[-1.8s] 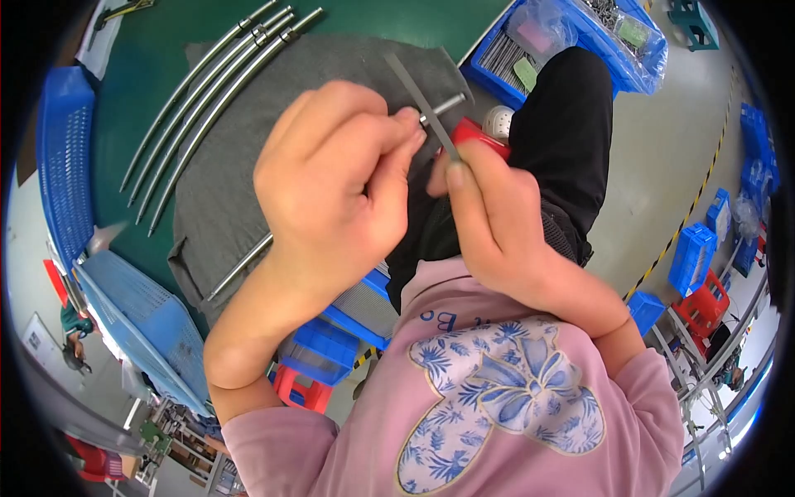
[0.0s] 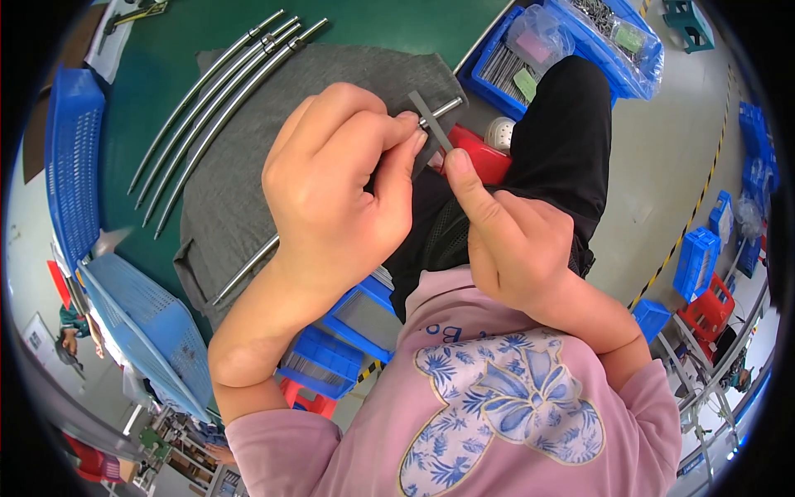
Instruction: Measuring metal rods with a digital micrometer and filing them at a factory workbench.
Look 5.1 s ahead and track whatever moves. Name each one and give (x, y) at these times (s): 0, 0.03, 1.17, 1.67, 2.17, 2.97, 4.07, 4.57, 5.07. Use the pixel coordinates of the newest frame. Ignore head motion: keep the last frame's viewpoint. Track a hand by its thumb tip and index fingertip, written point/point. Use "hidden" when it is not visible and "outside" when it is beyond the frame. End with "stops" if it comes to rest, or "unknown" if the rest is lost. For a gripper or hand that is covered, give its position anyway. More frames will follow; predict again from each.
thin flat gray file: (447, 147) (448, 148) (418, 112) (416, 110) (423, 123) (449, 165) (492, 206) (489, 176) (484, 184)
right hand: (491, 207)/(461, 153) (492, 209)/(460, 153) (487, 201)/(451, 139) (482, 201)/(448, 137) (486, 206)/(453, 143) (491, 214)/(457, 155) (531, 254)/(509, 206) (524, 237)/(507, 185) (523, 232)/(504, 194)

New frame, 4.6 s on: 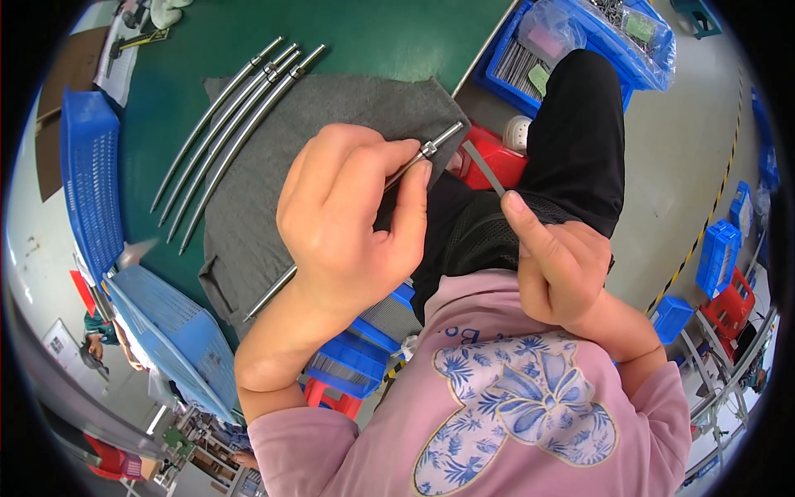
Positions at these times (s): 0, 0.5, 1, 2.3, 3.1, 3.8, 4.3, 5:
thin flat gray file: (497, 186) (495, 195) (461, 177) (414, 123) (460, 182) (448, 168) (418, 126) outside
right hand: (535, 245)/(514, 196) (534, 240)/(512, 204) (504, 230)/(479, 187) (500, 211)/(456, 157) (513, 230)/(475, 177) (504, 227)/(463, 171) (502, 221)/(461, 162) (490, 20)/outside

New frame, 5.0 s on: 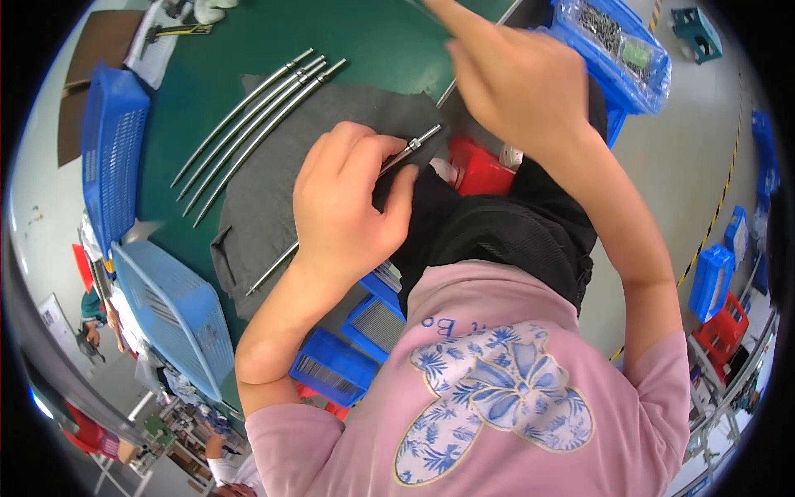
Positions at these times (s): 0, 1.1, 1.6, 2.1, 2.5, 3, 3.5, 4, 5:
steel rod with collar: (344, 203) (325, 226) (325, 226) (321, 230) (305, 228) (306, 254) (217, 261) (245, 257) (275, 243)
thin flat gray file: (419, 5) outside stops
digital micrometer: hidden hidden hidden outside outside outside outside outside (493, 76)
gray cloth: (281, 184) (295, 211) (299, 207) (302, 205) (295, 213) (287, 204) stops
left hand: (397, 161)/(392, 153) (401, 174)/(396, 166) (397, 173)/(394, 166) (388, 179)/(381, 173) (384, 188)/(369, 189) (319, 236)/(352, 226) (246, 225)/(284, 194) (274, 240)/(318, 215) (328, 230)/(375, 220)
right hand: (472, 47)/(463, 21) (437, 153)/(421, 140) (436, 147)/(425, 141) (456, 140)/(441, 100) (401, 125)/(432, 132) outside outside outside outside/(406, 72)

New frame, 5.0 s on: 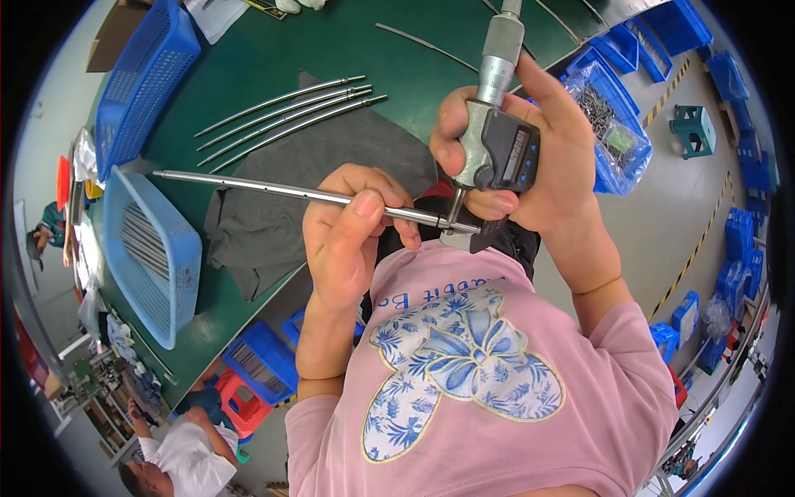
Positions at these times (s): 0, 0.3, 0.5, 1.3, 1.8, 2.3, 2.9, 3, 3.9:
steel rod with collar: (318, 195) (321, 198) (322, 202) (320, 207) (324, 208) (334, 244) (355, 230) (358, 235) (309, 196)
digital micrometer: (497, 139) (503, 147) (505, 146) (508, 155) (521, 156) (449, 68) (473, 74) (479, 80) (503, 167)
left hand: (364, 196)/(391, 202) (366, 200)/(392, 206) (359, 205)/(382, 208) (350, 212)/(373, 213) (343, 211)/(367, 215) (298, 350)/(303, 371) (296, 354)/(312, 373) (297, 352)/(350, 347) (328, 187)/(358, 178)
right hand: (524, 56)/(449, 119) (525, 55)/(450, 131) (515, 49)/(432, 131) (508, 69)/(432, 128) (516, 61)/(424, 142) (423, 67)/(407, 59) (438, 75)/(428, 60) (444, 82)/(437, 67) (503, 116)/(450, 139)

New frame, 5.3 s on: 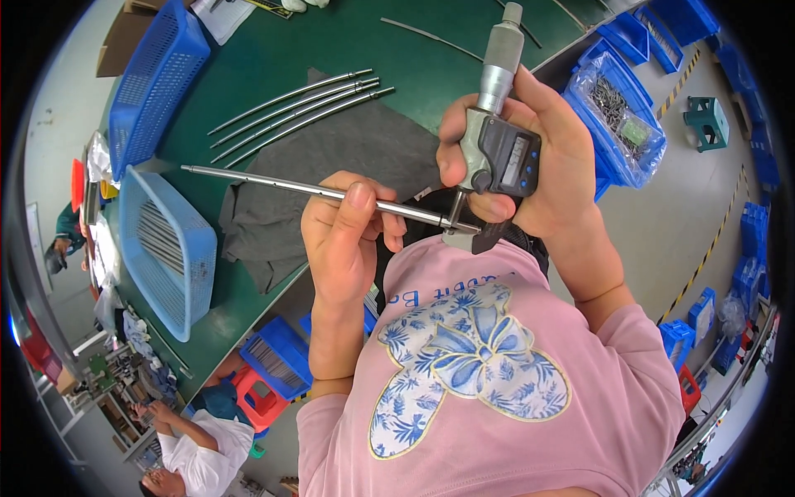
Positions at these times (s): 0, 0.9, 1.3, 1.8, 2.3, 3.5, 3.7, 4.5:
steel rod with collar: (330, 193) (332, 195) (331, 194) (334, 198) (333, 199) (341, 207) (341, 191) (144, 73)
digital micrometer: (497, 147) (486, 155) (491, 154) (487, 157) (490, 157) (487, 165) (486, 151) (612, 206)
left hand: (353, 186)/(382, 198) (344, 187)/(370, 200) (344, 187)/(373, 199) (342, 188)/(368, 202) (335, 191)/(368, 204) (340, 198)/(368, 211) (338, 179)/(365, 198) (147, 72)/(149, 78)
right hand: (525, 66)/(451, 130) (527, 66)/(438, 141) (518, 68)/(439, 138) (515, 68)/(438, 144) (514, 73)/(441, 134) (515, 80)/(436, 150) (516, 67)/(433, 135) (646, 184)/(607, 156)

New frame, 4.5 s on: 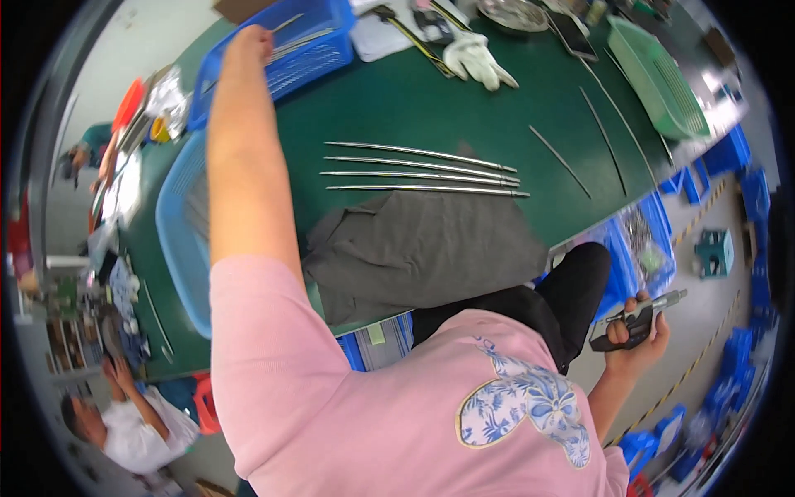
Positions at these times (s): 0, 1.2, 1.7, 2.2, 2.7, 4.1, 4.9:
digital micrometer: (635, 324) (582, 284) (584, 303) (581, 288) (579, 284) (608, 303) (578, 340)
steel rod with collar: (429, 189) (464, 225) (493, 267) (444, 220) (453, 209) stops
steel rod with collar: (422, 153) (422, 153) (422, 153) (422, 153) (436, 171) (485, 247) (484, 299)
left hand: (264, 37)/(263, 44) (482, 237)/(488, 224) (500, 284)/(513, 276) (467, 238)/(473, 230) (463, 256)/(470, 180) (508, 272)/(537, 265) (506, 322)/(512, 288)
right hand: (663, 312)/(642, 287) (577, 281)/(566, 264) (561, 308)/(568, 281) (560, 289)/(563, 263) (560, 296)/(563, 248) (586, 309)/(588, 285) (553, 339)/(570, 320)

